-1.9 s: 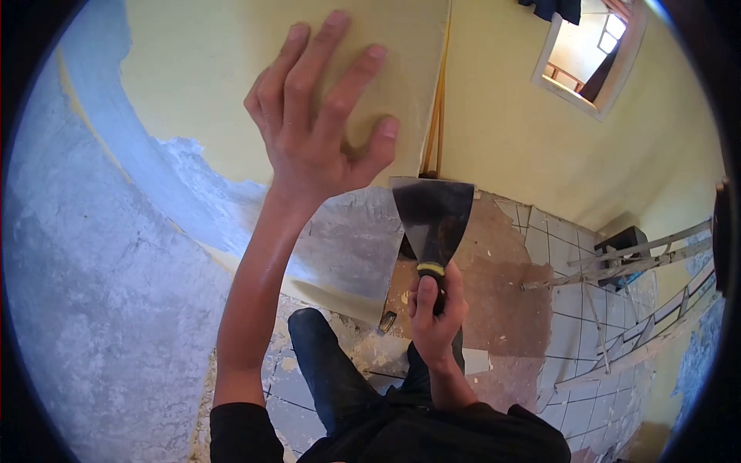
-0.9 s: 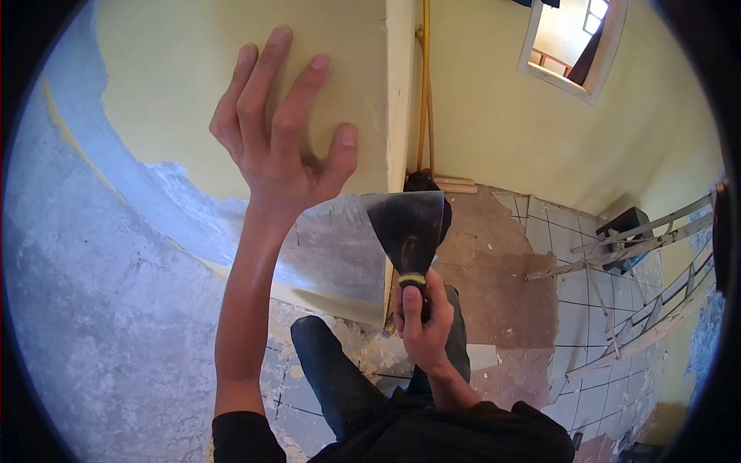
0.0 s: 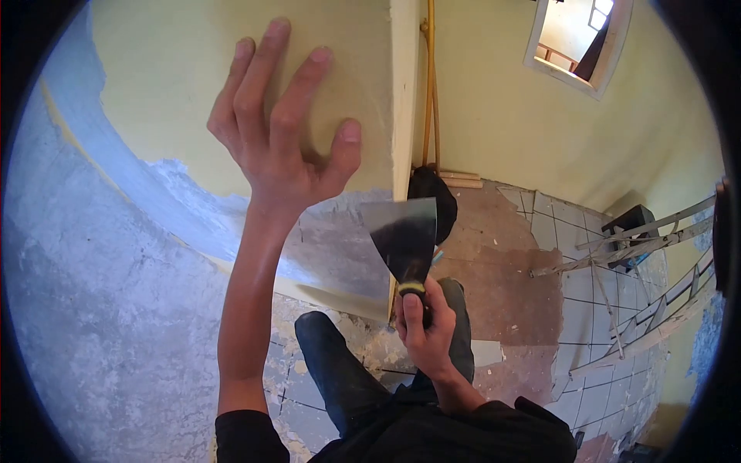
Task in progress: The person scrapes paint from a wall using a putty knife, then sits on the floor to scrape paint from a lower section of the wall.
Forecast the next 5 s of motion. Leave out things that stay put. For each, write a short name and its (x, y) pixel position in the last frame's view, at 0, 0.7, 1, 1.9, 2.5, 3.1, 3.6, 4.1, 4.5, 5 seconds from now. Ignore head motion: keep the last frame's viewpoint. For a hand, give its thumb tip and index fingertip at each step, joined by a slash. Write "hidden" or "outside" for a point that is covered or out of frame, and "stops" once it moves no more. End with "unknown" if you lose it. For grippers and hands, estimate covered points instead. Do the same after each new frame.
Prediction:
putty knife with black and yellow handle: (409, 262) (406, 247) (402, 249) (407, 258) (406, 254) (401, 246) (425, 312) (433, 364) (419, 340) (369, 308)
left hand: (351, 113)/(318, 53) (350, 113)/(324, 53) (350, 114)/(325, 53) (348, 115)/(328, 56) (348, 115)/(329, 55) (266, 269)/(247, 251) (291, 332)/(284, 324) (357, 353)/(356, 344) (361, 331)/(360, 322) (359, 316)/(343, 298)
right hand: (404, 292)/(408, 269) (405, 287)/(409, 264) (400, 288)/(404, 264) (401, 288)/(409, 264) (399, 291)/(407, 268) (394, 275)/(401, 252) (426, 331)/(429, 314) (436, 380)/(438, 365) (423, 353)/(424, 337) (376, 323)/(373, 306)

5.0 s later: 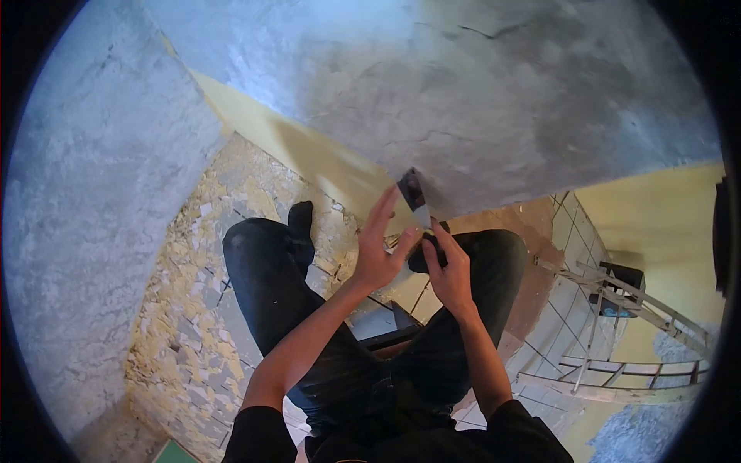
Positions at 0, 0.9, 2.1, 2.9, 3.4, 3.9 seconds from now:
putty knife with black and yellow handle: (423, 220) (415, 219) (401, 226) (357, 217) (351, 212) (358, 216)
left hand: (409, 226)/(396, 189) (419, 217)/(401, 184) (388, 201)/(377, 178) (335, 195)/(336, 193) stops
right hand: (423, 246)/(430, 220) (415, 246)/(423, 220) (406, 253)/(417, 221) outside outside/(398, 455) outside

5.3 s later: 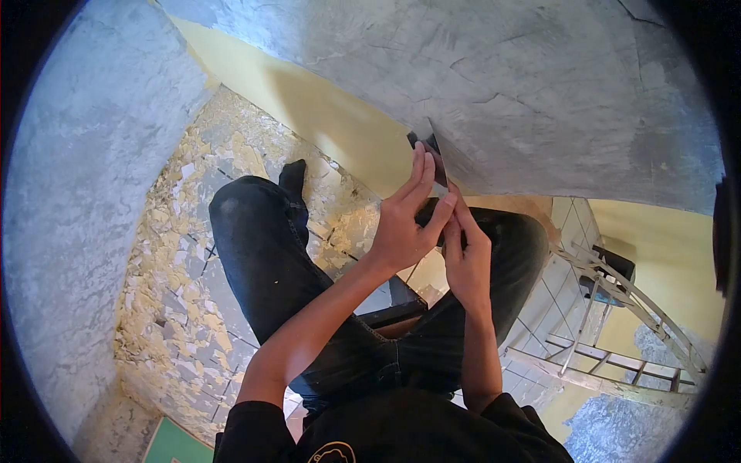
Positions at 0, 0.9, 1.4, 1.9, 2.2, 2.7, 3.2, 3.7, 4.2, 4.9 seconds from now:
putty knife with black and yellow handle: (440, 185) (439, 182) (434, 185) (443, 185) (442, 183) (441, 184) (440, 185) (437, 185) (440, 185) (419, 174)
left hand: (447, 199)/(431, 155) (443, 197)/(430, 150) (445, 202)/(416, 144) (451, 210)/(423, 144) (447, 209)/(421, 144) (448, 211)/(423, 144) (445, 211)/(419, 144) (443, 208)/(416, 140) (443, 209)/(420, 141) (439, 196)/(406, 131)
right hand: (448, 219)/(449, 187) (446, 219)/(449, 185) (438, 216)/(438, 182) (446, 217)/(448, 178) (445, 217)/(446, 179) (442, 215)/(445, 175) (441, 216)/(444, 175) (438, 213)/(443, 172) (444, 216)/(448, 176) (429, 201)/(432, 162)

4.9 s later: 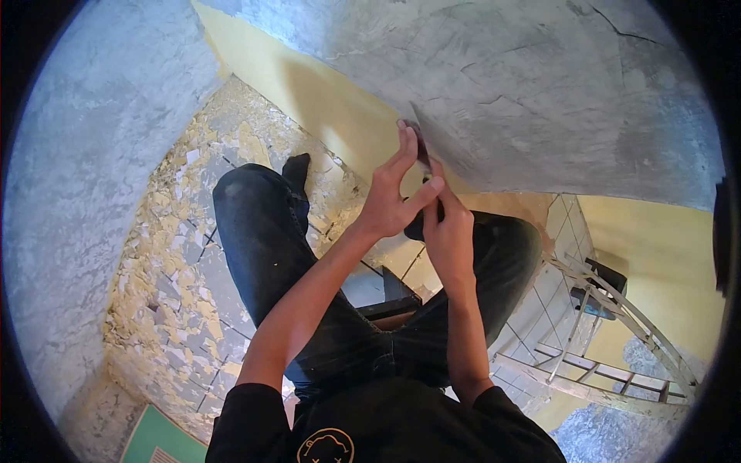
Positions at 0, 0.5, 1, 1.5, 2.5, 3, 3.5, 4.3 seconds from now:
right hand: (433, 193)/(438, 157) (441, 204)/(446, 167) (443, 204)/(447, 167) (439, 199)/(444, 164) (437, 203)/(443, 165) (438, 201)/(444, 164) (434, 193)/(440, 156) (431, 189)/(438, 155)

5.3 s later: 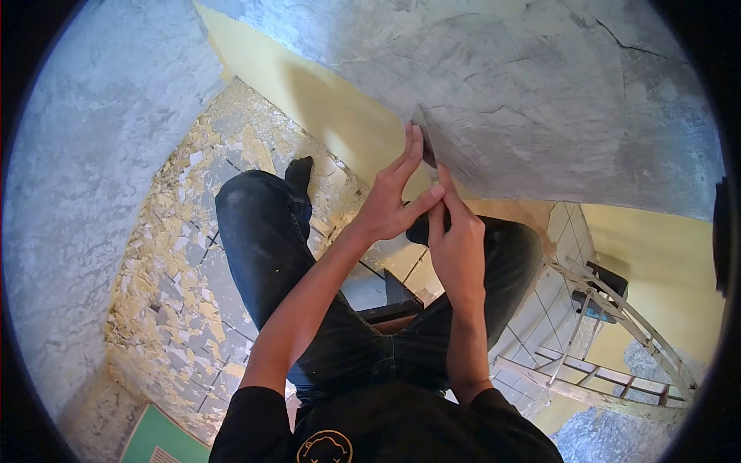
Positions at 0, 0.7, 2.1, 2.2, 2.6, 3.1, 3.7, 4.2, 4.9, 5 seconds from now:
putty knife with black and yellow handle: (433, 172) (429, 174) (432, 169) (420, 163) (432, 172) (423, 165) (428, 166) (427, 165) (413, 154) (423, 162)
left hand: (439, 188)/(413, 127) (437, 185)/(414, 127) (437, 179)/(411, 122) (434, 173)/(404, 118) (439, 179)/(408, 121) unknown
right hand: (433, 198)/(437, 167) (430, 196)/(438, 163) (430, 191)/(435, 160) (428, 189)/(432, 160) (432, 193)/(435, 167) (426, 184)/(430, 159) (429, 189)/(432, 161) (426, 184)/(431, 157) (418, 182)/(423, 154) (422, 181)/(426, 151)

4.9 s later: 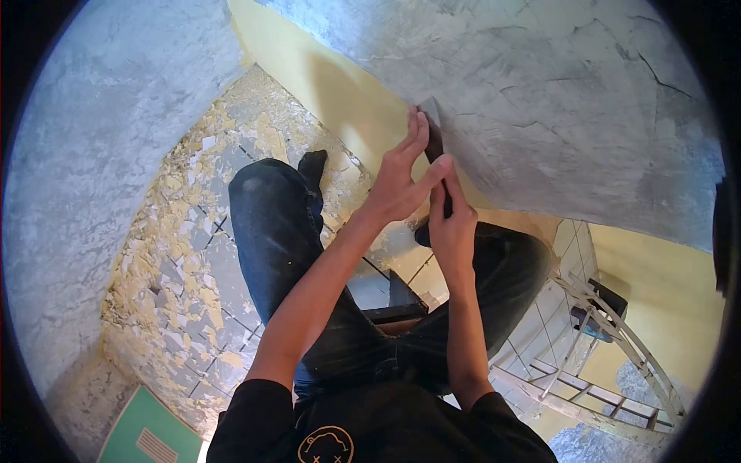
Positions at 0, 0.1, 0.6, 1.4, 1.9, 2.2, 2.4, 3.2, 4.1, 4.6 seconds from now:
putty knife with black and yellow handle: (437, 159) (447, 167) (437, 159) (451, 189) (458, 197) (457, 201) (461, 205) (452, 186) (437, 166) (443, 169)
left hand: (449, 165)/(421, 114) (450, 169)/(425, 117) (446, 156)/(425, 118) (455, 194)/(442, 151) unknown
right hand: (440, 187)/(447, 159) (444, 187)/(451, 157) (439, 186)/(448, 157) (442, 226)/(451, 203) (453, 231)/(464, 206) (450, 230)/(462, 206) (455, 233)/(466, 209) (447, 214)/(457, 190) (436, 193)/(443, 171) (438, 194)/(448, 171)

